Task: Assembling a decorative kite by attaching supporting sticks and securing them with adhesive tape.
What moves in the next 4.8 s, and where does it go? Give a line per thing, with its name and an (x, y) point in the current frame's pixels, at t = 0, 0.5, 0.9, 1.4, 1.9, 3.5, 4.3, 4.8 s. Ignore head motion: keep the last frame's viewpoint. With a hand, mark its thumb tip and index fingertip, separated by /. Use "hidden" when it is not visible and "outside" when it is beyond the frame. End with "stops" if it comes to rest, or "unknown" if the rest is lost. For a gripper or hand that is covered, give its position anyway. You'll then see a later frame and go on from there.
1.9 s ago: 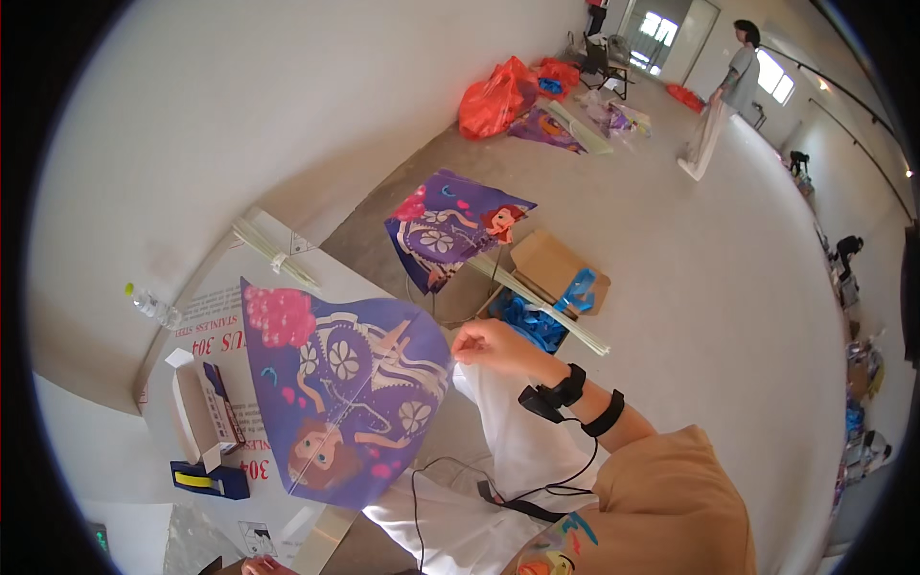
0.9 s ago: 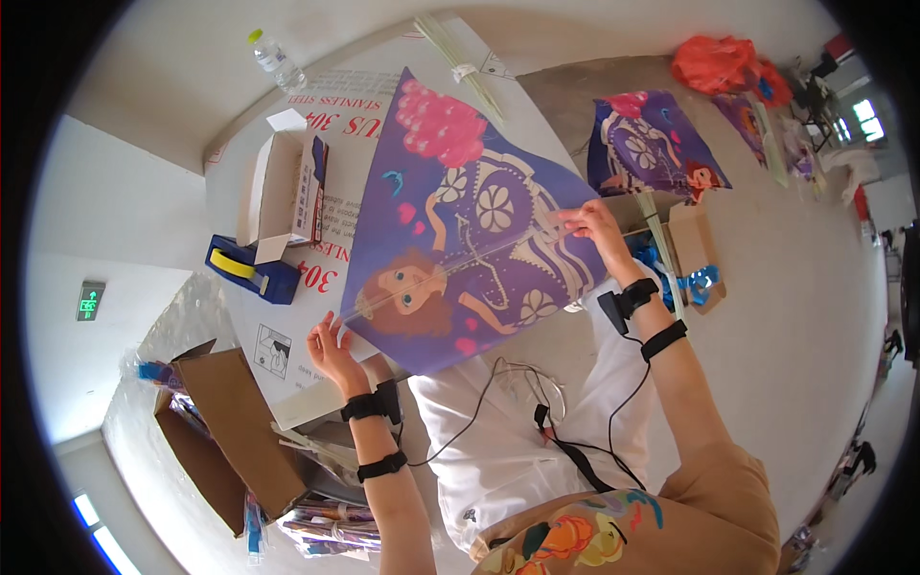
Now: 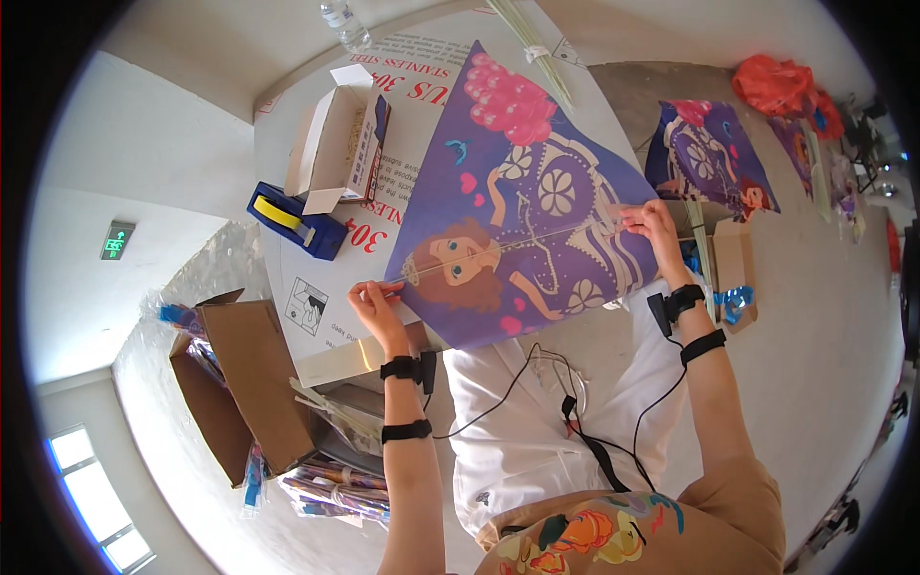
left hand: (368, 281)/(371, 282) (363, 283)/(367, 283) (364, 281)/(367, 282) (364, 282)/(367, 283) (363, 282)/(366, 284) (364, 287)/(366, 290) (375, 280)/(376, 282) (344, 279)/(348, 279)

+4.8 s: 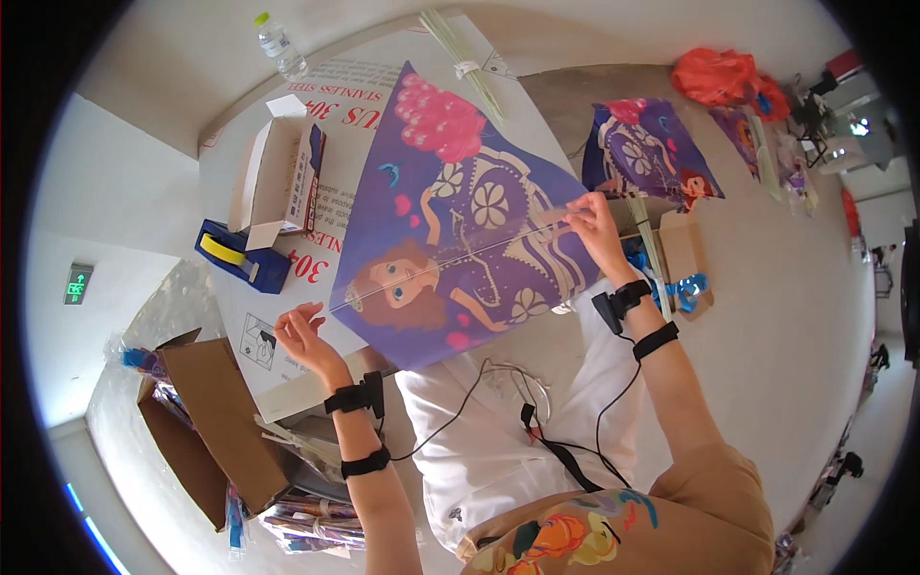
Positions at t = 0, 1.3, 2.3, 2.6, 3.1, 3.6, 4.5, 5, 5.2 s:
long strip of clear tape: (454, 257) (431, 277) (459, 248) (455, 252) (451, 253) (454, 253) (449, 252) (395, 271) (446, 244)
left hand: (292, 312)/(295, 311) (251, 368)/(255, 363) (325, 296)/(327, 298) (318, 299)/(320, 298) (321, 298)/(325, 299) (330, 301)/(333, 302) (349, 292)/(346, 288) (397, 294)/(357, 274) (406, 293)/(356, 273)
right hand: (568, 216)/(578, 203) (539, 237)/(550, 208) (582, 205)/(588, 204) (589, 202)/(593, 203) (573, 205)/(583, 204) (564, 212)/(587, 204) (369, 284)/(370, 284) (416, 256)/(410, 255) (510, 202)/(498, 194)

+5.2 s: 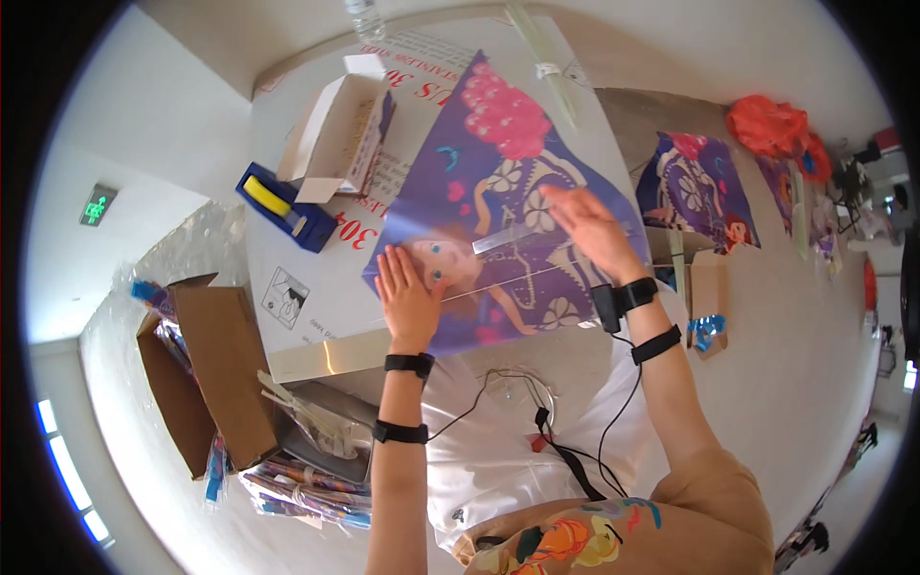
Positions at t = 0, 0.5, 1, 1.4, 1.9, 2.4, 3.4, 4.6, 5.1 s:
purple princess kite sheet: (502, 231) (503, 250) (502, 237) (512, 247) (507, 253) (510, 246) (506, 246) (499, 229) (501, 229)
thin pale kite stick: (503, 282) (503, 282) (503, 282) (493, 294) (493, 294) (496, 281) (498, 284) (497, 255) (502, 253)
long strip of clear tape: (500, 239) (585, 275) (676, 320) (738, 355) (755, 359) hidden hidden hidden hidden
left hand: (445, 279)/(398, 249) (430, 280)/(384, 247) (422, 276)/(384, 243) (454, 314)/(458, 300) (438, 300)/(440, 294) (437, 291)/(439, 282) (449, 292)/(446, 284) (447, 301)/(449, 269) (457, 298)/(450, 264)
right hand: (571, 211)/(561, 201) (840, 291)/(840, 276) (836, 362)/(834, 360) (762, 366)/(764, 359) (786, 371)/(792, 366) (623, 347)/(618, 339) (521, 346)/(525, 347) (519, 255)/(516, 248) (523, 251)/(520, 245)

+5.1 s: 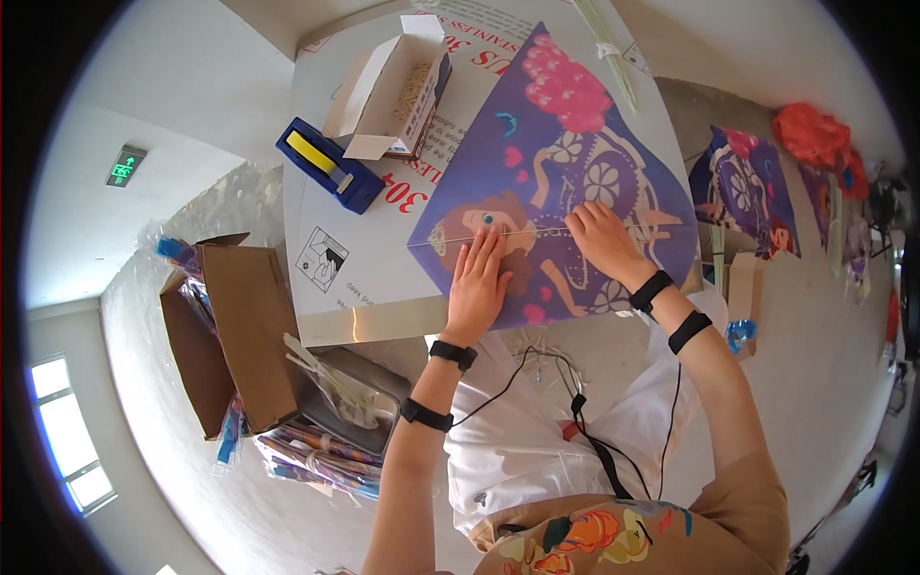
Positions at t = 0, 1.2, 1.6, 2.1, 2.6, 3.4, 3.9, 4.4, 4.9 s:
right hand: (578, 230)/(576, 223) (547, 231)/(548, 229) (543, 233)/(544, 233) (576, 235)/(573, 230) (588, 233)/(585, 225) (543, 262)/(543, 230) (546, 263)/(552, 230) (637, 250)/(640, 225) (550, 268)/(560, 229)

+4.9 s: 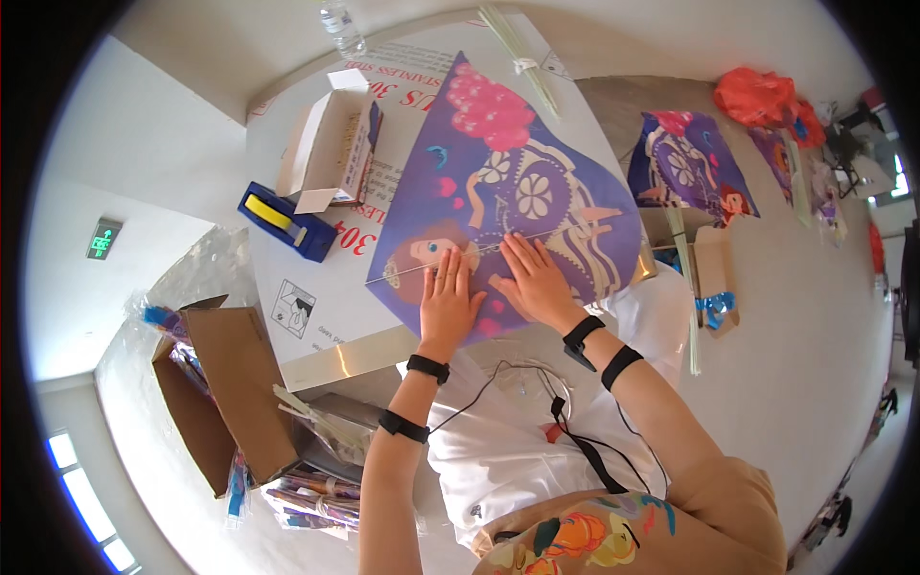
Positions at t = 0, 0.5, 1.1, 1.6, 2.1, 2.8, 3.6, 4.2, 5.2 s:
left hand: (480, 292)/(462, 257) (402, 302)/(379, 284) (431, 300)/(414, 270) (425, 303)/(411, 272) (442, 295)/(434, 261) (467, 288)/(451, 247) (427, 300)/(399, 253) (428, 306)/(398, 251) (551, 424)/(556, 389)
right hand: (502, 282)/(504, 244) (506, 280)/(508, 243) (507, 280)/(508, 242) (503, 281)/(506, 240) (505, 269)/(505, 235) (501, 268)/(500, 237) (571, 246)/(579, 207) (575, 253)/(588, 194) (673, 225)/(686, 187)

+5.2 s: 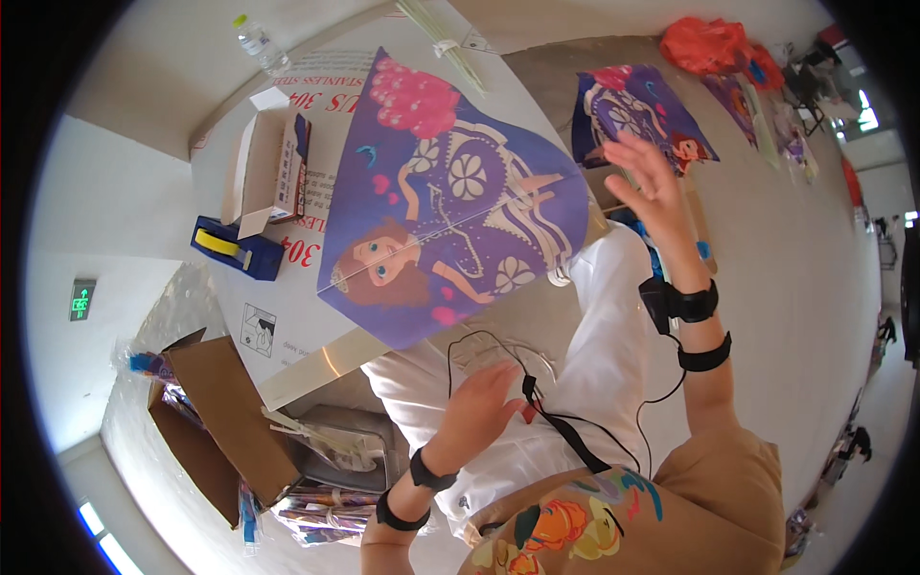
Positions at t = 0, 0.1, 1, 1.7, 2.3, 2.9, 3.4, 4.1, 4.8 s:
thin pale kite stick: (438, 233) (438, 233) (434, 235) (432, 257) (444, 253) (446, 249) (436, 253) (441, 250) (430, 232)
left hand: (519, 404)/(517, 368) (534, 403)/(537, 370) (417, 273)/(409, 251) (432, 276)/(419, 250) (413, 292)/(383, 260) (353, 302)/(322, 288) (434, 273)/(423, 244) (407, 274)/(367, 250) (405, 245)/(387, 215)
right hand: (609, 179)/(619, 138) (646, 170)/(650, 131) (463, 236)/(454, 233) (450, 264)/(443, 250) (477, 248)/(478, 218) (547, 197)/(556, 179) (440, 267)/(433, 237) (504, 222)/(516, 185) (468, 204)/(475, 171)

